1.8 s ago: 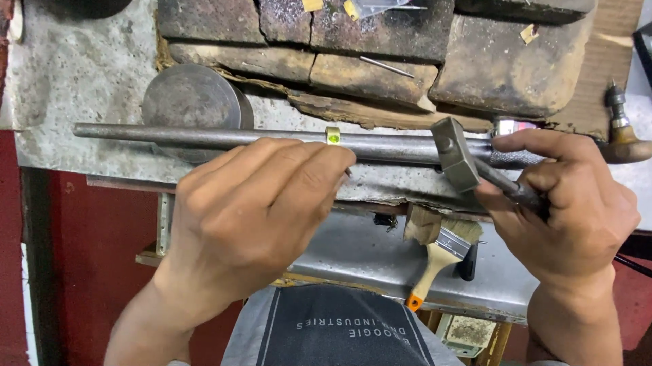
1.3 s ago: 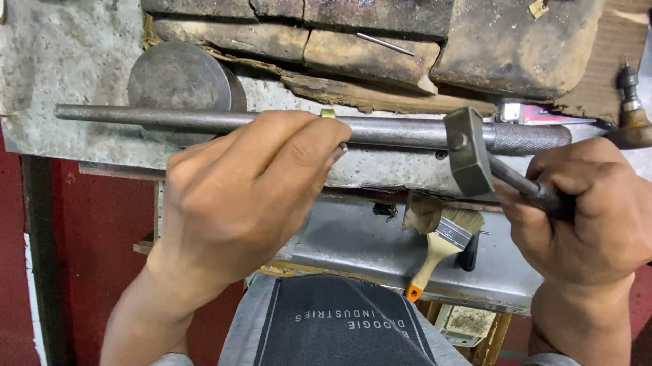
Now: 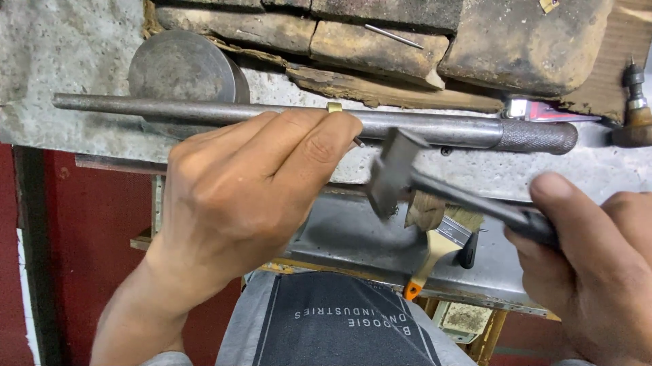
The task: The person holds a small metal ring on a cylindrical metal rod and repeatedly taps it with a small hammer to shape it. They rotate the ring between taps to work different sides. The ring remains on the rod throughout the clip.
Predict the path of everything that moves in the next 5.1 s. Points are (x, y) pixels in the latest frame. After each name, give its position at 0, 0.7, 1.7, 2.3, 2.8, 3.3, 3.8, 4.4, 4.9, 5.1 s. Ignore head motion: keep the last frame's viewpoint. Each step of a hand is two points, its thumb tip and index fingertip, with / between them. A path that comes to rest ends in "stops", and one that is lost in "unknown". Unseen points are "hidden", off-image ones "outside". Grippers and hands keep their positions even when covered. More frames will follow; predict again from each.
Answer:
small steel hammer with black grip: (453, 194) (451, 191) (459, 204) (462, 211) (464, 191) (436, 190) (482, 221) (487, 226) (469, 186) (460, 187)
small thin metal punch: (358, 141) (355, 146) (355, 145) (356, 146) (353, 150) (352, 144) (352, 138) (356, 140) (342, 113) (338, 107)
left hand: (323, 115)/(347, 127) (322, 116)/(338, 133) (316, 117)/(340, 127) (316, 116)/(340, 126) (314, 117)/(341, 133) (312, 130)/(340, 134) (331, 114)/(339, 124) (316, 105)/(339, 127) (337, 113)/(339, 108) (329, 110)/(338, 100)
right hand: (527, 225)/(556, 166) (515, 231)/(537, 173) (516, 238)/(544, 184) (510, 241)/(539, 191) (516, 231)/(545, 182) (506, 244)/(529, 191) (531, 241)/(570, 200) (526, 235)/(568, 188) (515, 227)/(539, 175) (514, 224)/(536, 179)

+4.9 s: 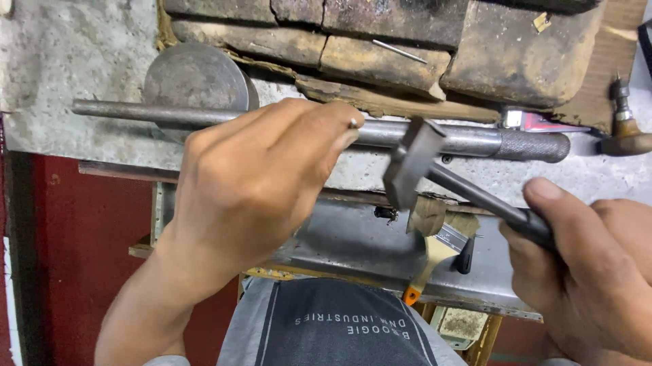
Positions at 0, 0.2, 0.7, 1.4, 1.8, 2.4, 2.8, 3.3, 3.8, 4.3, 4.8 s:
small steel hammer with black grip: (469, 191) (460, 192) (454, 188) (439, 186) (434, 175) (440, 172) (433, 171) (445, 165) (471, 162) (451, 157) (545, 164)
tapered steel ring mandrel: (373, 133) (373, 132) (377, 127) (373, 126) (405, 131) (411, 133) (404, 133) (416, 132) (366, 130) (426, 131) (380, 121)
small thin metal punch: (354, 123) (350, 118) (360, 121) (362, 121) (360, 119) (354, 114) (351, 110) (356, 112) (364, 112) (354, 142) (344, 172)
left hand: (349, 124)/(350, 118) (342, 120)/(350, 112) (345, 123)/(355, 105) (337, 114)/(352, 108) (333, 111)/(350, 105) (322, 114)/(349, 118) (336, 113)/(346, 102) (331, 110)/(348, 97) (332, 108)/(348, 95) (333, 111)/(345, 100) (347, 154)/(354, 138)
right hand: (513, 230)/(534, 181) (512, 227)/(532, 184) (508, 224)/(524, 179) (497, 225)/(511, 178) (497, 218)/(513, 169) (498, 215)/(508, 165) (497, 218)/(512, 167) (504, 212)/(528, 157) (526, 203)/(553, 151) (504, 196)/(522, 153) (542, 205)/(552, 213)

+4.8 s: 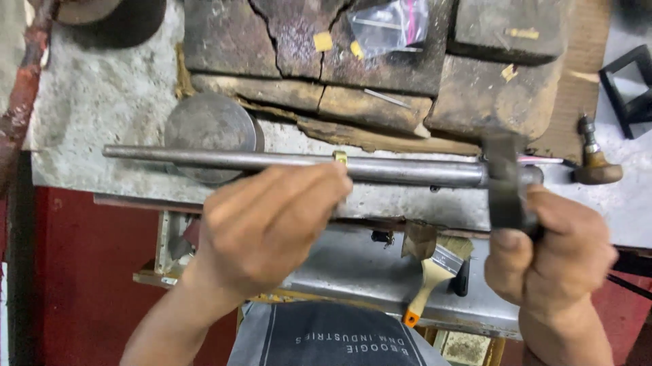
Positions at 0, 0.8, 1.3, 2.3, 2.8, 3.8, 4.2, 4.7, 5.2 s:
small steel hammer with black grip: (511, 198) (459, 185) (461, 171) (418, 198) (463, 207) (330, 256) (330, 261) (439, 217) (456, 210)
gold ring with green stones: (340, 159) (347, 146) hidden hidden hidden (332, 146) hidden hidden hidden
tapered steel ring mandrel: (365, 168) (376, 151) (372, 167) (392, 170) (363, 169) (353, 155) (353, 162) (348, 159) (345, 163)
small thin metal punch: (335, 210) (357, 190) (355, 173) (347, 171) (342, 169) (315, 160) (325, 158) (332, 166) (338, 173)
left hand: (338, 195)/(344, 182) (361, 169)/(352, 171) (344, 154)/(350, 160) (333, 159)/(349, 162) (336, 164)/(343, 157) (314, 158)/(323, 154) (321, 157)/(325, 157) (318, 155)/(328, 152) (312, 157)/(327, 163)
right hand: (509, 236)/(523, 242) (477, 204)/(479, 193) (473, 201)/(480, 194) (483, 235)/(489, 190) (508, 233)/(525, 193) (356, 188)/(340, 167) (360, 193)/(338, 170) (467, 219)/(474, 182) (502, 234)/(504, 195)

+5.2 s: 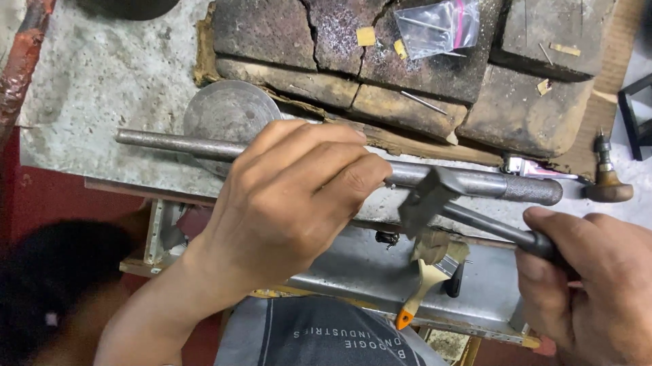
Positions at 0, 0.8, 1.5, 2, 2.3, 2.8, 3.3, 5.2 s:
small steel hammer with black grip: (479, 222) (488, 256) (464, 264) (384, 275) (361, 260) (345, 261) (358, 266) (428, 242)
tapered steel ring mandrel: (398, 174) (404, 176) (401, 172) (406, 169) (395, 163) (388, 162) (388, 163) (397, 168)
small thin metal punch: (390, 184) (394, 184) (399, 234) (353, 217) (354, 219) (358, 215) (361, 211) hidden
left hand: (363, 165)/(377, 172) (362, 158)/(382, 169) (389, 205)/(393, 198) (358, 197)/(370, 190) (350, 200)/(364, 189) (347, 191)/(358, 180) (355, 183)/(359, 176) (354, 260)/(366, 261)
right hand: (527, 249)/(530, 211) (517, 265)/(518, 235) (482, 194)/(478, 181) (414, 211)/(409, 185) (392, 199)/(389, 171) (386, 202)/(381, 172) (390, 200)/(389, 174) (448, 192)/(460, 164)

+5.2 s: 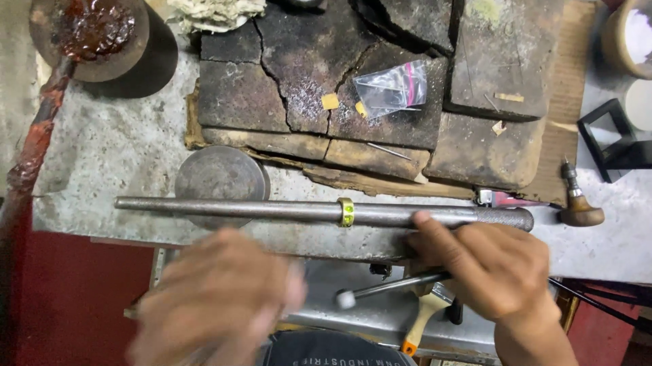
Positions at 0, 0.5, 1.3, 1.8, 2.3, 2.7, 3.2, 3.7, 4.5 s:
small steel hammer with black grip: (399, 284) (452, 255) (446, 254) (464, 249) (472, 271) (477, 275) (465, 252) (423, 246) (441, 253)
gold ring with green stones: (346, 211) (346, 211) (334, 204) hidden hidden hidden hidden (330, 197) hidden
tapered steel ring mandrel: (367, 215) (361, 199) (358, 212) (365, 212) (366, 214) (370, 213) (363, 235) (355, 234) (360, 235)
small thin metal punch: hidden hidden (339, 264) (361, 230) (354, 234) (357, 229) (354, 234) (351, 242) (352, 235)
right hand: (416, 234)/(421, 210) (462, 216)/(475, 202) (454, 224)/(472, 208) (462, 227)/(480, 209) (467, 242)/(488, 217) (469, 251)/(491, 223) (518, 280)/(510, 246) (490, 294)/(487, 240) (496, 306)/(496, 247)

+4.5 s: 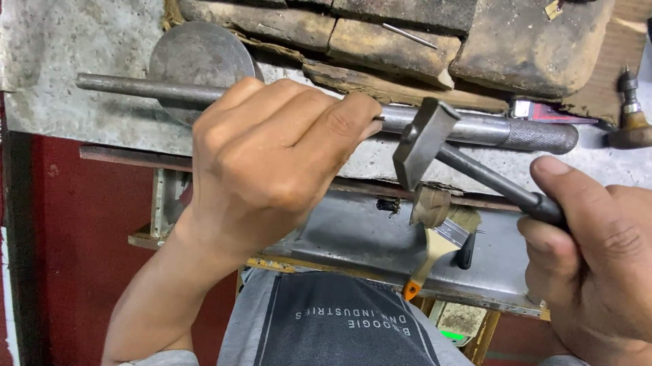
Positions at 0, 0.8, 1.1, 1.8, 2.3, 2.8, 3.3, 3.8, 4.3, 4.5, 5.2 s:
small steel hammer with black grip: (479, 171) (478, 170) (456, 174) (443, 177) (471, 216) (429, 177) (463, 194) (478, 201) (447, 166) (450, 170) (469, 169)
tapered steel ring mandrel: (391, 118) (389, 120) (386, 119) (416, 124) (385, 118) (392, 117) (386, 118) (385, 118) (419, 125) (429, 127) (388, 121)
small thin metal punch: (380, 118) (377, 128) (377, 134) (373, 139) (371, 143) (370, 142) (370, 142) (372, 131) (377, 127) (382, 128) (374, 118)
left hand: (363, 98)/(356, 121) (343, 86)/(349, 127) (344, 96)/(357, 120) (348, 98)/(357, 118) (338, 101)/(355, 127) (344, 104)/(355, 119) (332, 98)/(354, 128) (338, 92)/(354, 121) (336, 91)/(355, 122) (345, 94)/(358, 115) (349, 82)/(358, 112)
right hand: (544, 226)/(551, 161) (543, 211)/(539, 159) (524, 226)/(525, 166) (504, 227)/(512, 171) (531, 234)/(542, 178) (491, 224)/(500, 173) (527, 242)/(543, 174) (539, 240)/(550, 179) (522, 228)/(536, 173) (532, 234)/(539, 172) (531, 226)/(536, 162)

